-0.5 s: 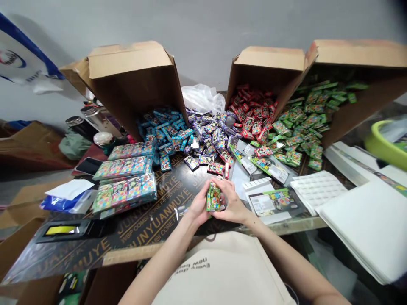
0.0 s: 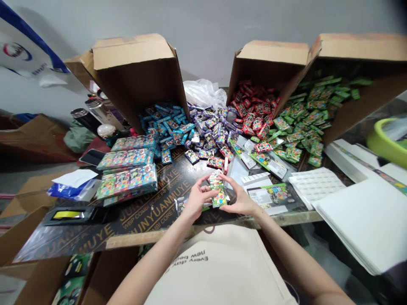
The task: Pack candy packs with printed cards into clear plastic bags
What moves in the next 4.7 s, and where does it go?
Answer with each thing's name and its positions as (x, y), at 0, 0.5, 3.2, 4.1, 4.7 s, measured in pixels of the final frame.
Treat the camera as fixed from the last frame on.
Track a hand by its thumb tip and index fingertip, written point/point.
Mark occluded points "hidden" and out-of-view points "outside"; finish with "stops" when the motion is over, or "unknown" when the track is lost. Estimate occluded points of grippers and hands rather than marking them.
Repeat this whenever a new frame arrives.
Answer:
clear plastic bag with printed card: (186, 205) (202, 202) (200, 206) (217, 200) (214, 201)
green candy pack: (218, 194) (228, 184) hidden hidden hidden
left hand: (218, 192)/(211, 177) (213, 212)/(212, 182) (209, 183)/(208, 182) (213, 185)/(217, 184) (212, 182)/(216, 182)
right hand: (222, 208)/(222, 175) (229, 196)/(229, 173) unknown

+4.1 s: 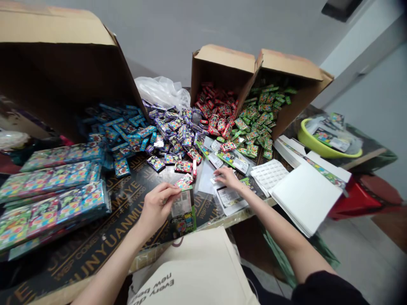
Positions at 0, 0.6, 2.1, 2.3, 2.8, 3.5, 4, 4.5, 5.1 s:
clear plastic bag with printed card: (183, 212) (178, 217) (165, 209) (157, 208) (169, 206) (165, 218) (158, 224) (150, 228) (146, 230)
left hand: (178, 195)/(183, 193) (177, 192)/(182, 191) (165, 212)/(169, 193) (172, 234)/(182, 208) (176, 193)/(181, 180) (169, 188)/(173, 185) (163, 195)/(169, 195) (161, 200)/(160, 200) (164, 208)/(160, 195)
right hand: (216, 177)/(215, 173) (215, 179)/(214, 183) (216, 178)/(215, 175) (213, 181)/(213, 180) (214, 180)/(214, 178) (215, 179)/(214, 182) (191, 172)/(194, 174) (160, 194)/(167, 191) (164, 186)/(168, 178)

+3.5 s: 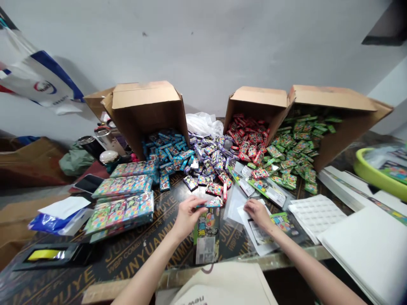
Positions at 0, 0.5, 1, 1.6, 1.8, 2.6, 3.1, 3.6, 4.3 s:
clear plastic bag with printed card: (207, 234) (202, 238) (197, 239) (192, 241) (187, 234) (120, 251) (123, 248) stops
clear plastic bag with printed card: (242, 183) (242, 183) (242, 183) (242, 183) (242, 183) (239, 178) (200, 219) (201, 237) (203, 227)
left hand: (206, 208)/(209, 205) (201, 213)/(205, 214) (199, 217)/(198, 217) (201, 226)/(198, 213) (181, 245)/(186, 229) (166, 237)/(165, 237) (201, 202)/(214, 201) (214, 230)/(216, 211) (198, 207)/(198, 216)
right hand: (246, 207)/(245, 210) (226, 195)/(228, 197) (199, 211)/(205, 210) (202, 204)/(205, 198) (219, 192)/(217, 190) (240, 181)/(239, 180) (208, 219)/(206, 205) (212, 235)/(206, 213) (207, 219)/(203, 209)

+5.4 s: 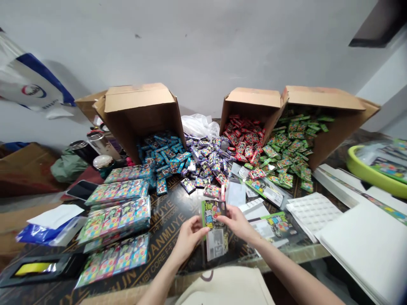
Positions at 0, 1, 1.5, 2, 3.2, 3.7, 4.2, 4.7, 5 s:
clear plastic bag with printed card: (215, 229) (216, 240) (216, 241) (206, 242) (179, 226) (194, 232) (189, 232) (190, 236) (178, 246)
purple candy pack: (188, 186) (188, 186) (188, 186) (188, 186) (205, 193) (219, 225) hidden hidden hidden
left hand: (209, 227)/(210, 217) (209, 224)/(210, 220) (208, 225)/(210, 225) (194, 223)/(195, 224) (195, 230)/(186, 202) (207, 242)/(202, 206) (203, 239)/(194, 206) (203, 241)/(209, 212) (197, 250)/(197, 216)
right hand: (217, 219)/(213, 209) (221, 218)/(217, 214) (220, 219)/(216, 219) (222, 247)/(217, 228) (205, 206)/(200, 185) (222, 245)/(213, 210) (214, 224)/(211, 213) (215, 222)/(216, 228) (198, 193)/(203, 183)

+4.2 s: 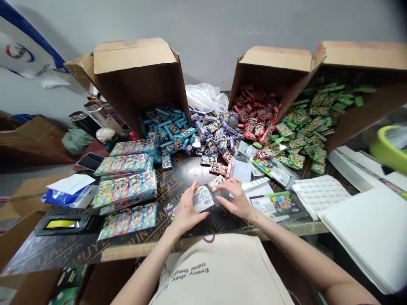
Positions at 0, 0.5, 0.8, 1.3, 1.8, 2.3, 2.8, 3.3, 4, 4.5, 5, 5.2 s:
clear plastic bag with printed card: (193, 205) (194, 208) (183, 216) (184, 216) (192, 218) (195, 206) (195, 211) (190, 209) (200, 211) (195, 216) (189, 219) (189, 219)
blue candy pack: (167, 162) (167, 162) (167, 162) (171, 169) (185, 170) (221, 198) hidden hidden hidden hidden hidden hidden
purple candy pack: hidden hidden hidden hidden hidden hidden (224, 184) (221, 196) (226, 203) hidden hidden hidden
red candy pack: (216, 182) (216, 182) (216, 182) (216, 182) (216, 182) (216, 182) (216, 182) (216, 182) (216, 182) (215, 184) (215, 193) (219, 203)
left hand: (206, 211)/(198, 182) (206, 213)/(213, 188) (200, 219)/(201, 191) (204, 226)/(204, 196) (210, 226)/(210, 193) (209, 213)/(203, 182) (209, 218)/(202, 185) (206, 214)/(198, 182) (214, 221)/(206, 184) (211, 224)/(210, 192) (212, 194)/(215, 198) (216, 201)/(217, 202)
right hand: (218, 199)/(215, 189) (219, 197)/(219, 202) (202, 169)/(207, 159) (177, 171)/(170, 165) (189, 180)/(184, 160) (226, 211)/(219, 185) (229, 196)/(220, 177) (224, 208)/(218, 185) (230, 216)/(222, 190) (223, 188)/(212, 177) (217, 212)/(216, 185) (227, 217)/(221, 186)

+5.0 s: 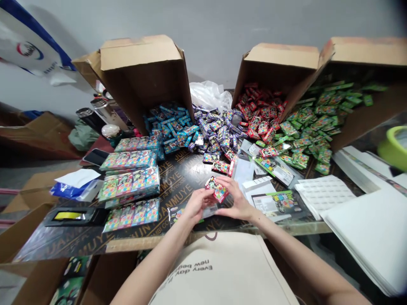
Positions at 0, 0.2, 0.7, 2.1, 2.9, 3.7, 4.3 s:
clear plastic bag with printed card: (191, 213) (191, 213) (201, 205) (191, 205) (193, 202) (217, 203) (220, 204)
red candy pack: (217, 189) (221, 199) (225, 202) hidden hidden hidden hidden
green candy pack: hidden hidden hidden (230, 183) (221, 193) hidden hidden
left hand: (215, 190)/(217, 194) (218, 197)/(219, 198) (208, 216)/(208, 185) (226, 187)/(224, 188) (204, 213)/(203, 183) (202, 180)/(208, 183) (216, 181)/(214, 180)
right hand: (219, 208)/(219, 181) (228, 213)/(223, 182) (229, 215)/(225, 186) (230, 202)/(230, 174) (225, 206)/(221, 182) (223, 174)/(226, 167) (229, 180)/(226, 179)

